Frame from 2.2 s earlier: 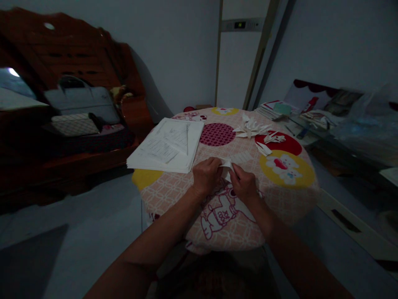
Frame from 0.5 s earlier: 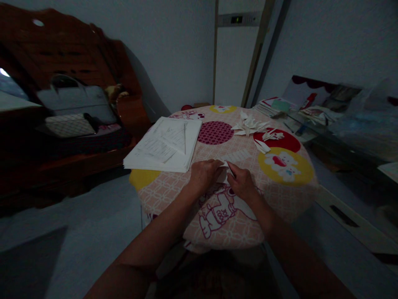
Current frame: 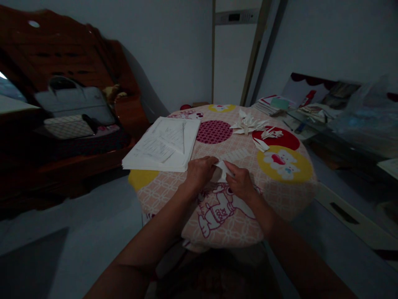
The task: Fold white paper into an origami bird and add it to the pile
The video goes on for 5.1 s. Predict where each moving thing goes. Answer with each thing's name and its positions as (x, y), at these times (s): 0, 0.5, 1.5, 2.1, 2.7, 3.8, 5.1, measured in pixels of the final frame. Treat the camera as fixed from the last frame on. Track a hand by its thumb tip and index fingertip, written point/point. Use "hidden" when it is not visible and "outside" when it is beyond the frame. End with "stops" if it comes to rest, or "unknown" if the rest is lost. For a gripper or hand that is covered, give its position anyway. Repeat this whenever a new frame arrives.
left hand: (213, 165)/(217, 161) (208, 165)/(212, 156) (214, 163)/(220, 159) (218, 163)/(223, 168) (214, 172)/(217, 172) (215, 170)/(217, 167) (222, 169)/(224, 168)
right hand: (228, 176)/(219, 162) (230, 178)/(220, 170) (232, 180)/(225, 182) (227, 179)/(227, 184) (228, 177)/(229, 180) (228, 184)/(225, 189) (231, 188)/(225, 181)

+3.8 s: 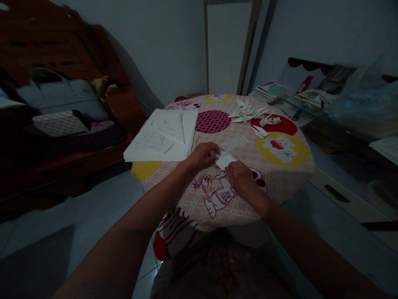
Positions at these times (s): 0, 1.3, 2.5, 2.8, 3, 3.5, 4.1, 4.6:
left hand: (216, 158)/(218, 155) (223, 157)/(224, 156) (214, 154)/(217, 155) (211, 155)/(215, 155) (211, 157)/(214, 157) (226, 167)/(230, 157) (222, 174)/(217, 158) (223, 169)/(215, 157)
right hand: (229, 171)/(226, 175) (232, 174)/(226, 168) (232, 174)/(226, 167) (231, 175)/(226, 168) (230, 175)/(222, 168) (228, 173)/(221, 169) (229, 175)/(220, 167) (232, 170)/(225, 167)

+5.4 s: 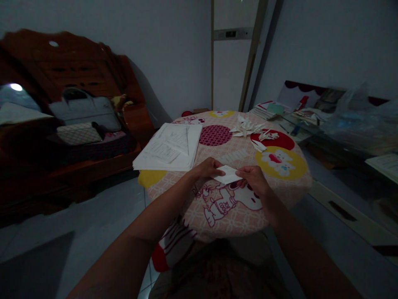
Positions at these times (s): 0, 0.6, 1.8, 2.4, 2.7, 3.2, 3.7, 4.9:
folded white paper: (227, 174) (225, 174) (233, 176) (233, 177) (234, 177) (238, 177) (238, 177) (232, 173)
left hand: (227, 176)/(223, 176) (212, 170)/(213, 166) (229, 182)/(226, 184) (233, 188)/(231, 180) (233, 187)/(233, 180) (238, 180)/(234, 183) (239, 180)/(233, 184) (244, 185)/(238, 180)

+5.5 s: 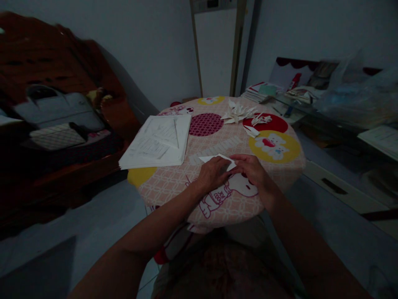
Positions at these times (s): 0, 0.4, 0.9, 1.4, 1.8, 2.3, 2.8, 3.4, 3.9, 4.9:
folded white paper: (225, 161) (226, 162) (226, 161) (225, 161) (223, 160) (223, 163) (221, 158) (217, 163) (219, 161) (219, 160)
left hand: (231, 172)/(229, 165) (229, 170)/(229, 164) (232, 171)/(229, 164) (229, 168)/(228, 165) (226, 170)/(227, 170) (217, 163)/(218, 159) (222, 166)/(220, 165) (212, 159)/(209, 162) (213, 158)/(209, 162) (215, 169)/(215, 158)
right hand: (233, 164)/(229, 158) (232, 165)/(229, 159) (231, 163)/(228, 161) (230, 162)/(227, 161) (230, 164)/(226, 161) (226, 167)/(224, 161) (226, 166)/(225, 165) (227, 168)/(220, 168) (225, 172)/(220, 175) (222, 173)/(218, 175)

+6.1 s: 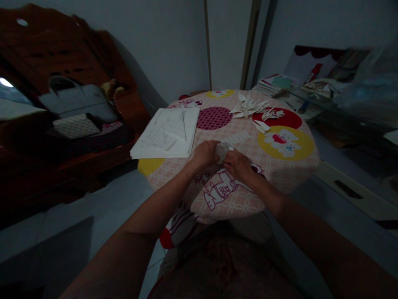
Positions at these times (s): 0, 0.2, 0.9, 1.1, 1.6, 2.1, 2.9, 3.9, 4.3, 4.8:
left hand: (215, 157)/(220, 147) (216, 154)/(219, 147) (226, 152)/(230, 144) (223, 150)/(229, 142) (215, 148)/(221, 142) (221, 141)/(223, 141) (212, 157)/(219, 156) (209, 162)/(219, 164) (221, 151)/(220, 157) (222, 148)/(218, 157)
right hand: (225, 164)/(225, 166) (226, 163)/(226, 167) (222, 163)/(222, 162) (222, 163)/(221, 164) (224, 163)/(224, 167) (222, 160)/(227, 164) (224, 166)/(233, 171) (223, 167)/(222, 171) (222, 165)/(226, 170) (223, 169)/(222, 169)

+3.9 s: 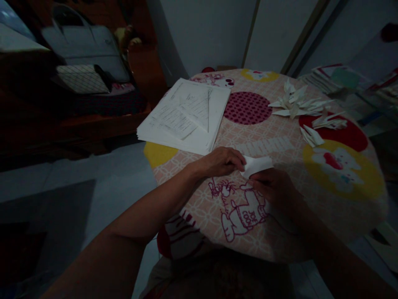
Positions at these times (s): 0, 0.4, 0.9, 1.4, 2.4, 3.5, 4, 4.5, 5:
left hand: (234, 168)/(246, 175) (259, 163)/(250, 167) (257, 156)/(247, 166) (253, 153)/(241, 164) (240, 150)/(245, 146) (243, 176)/(256, 171) (238, 165)/(244, 164) (241, 166)/(248, 163) (246, 166)/(247, 164)
right hand: (251, 181)/(247, 185) (249, 177)/(252, 184) (249, 182)/(249, 182) (252, 183)/(250, 188) (254, 181)/(249, 176) (259, 179)/(252, 182) (261, 180)/(255, 181) (264, 182)/(259, 186) (267, 182)/(263, 185)

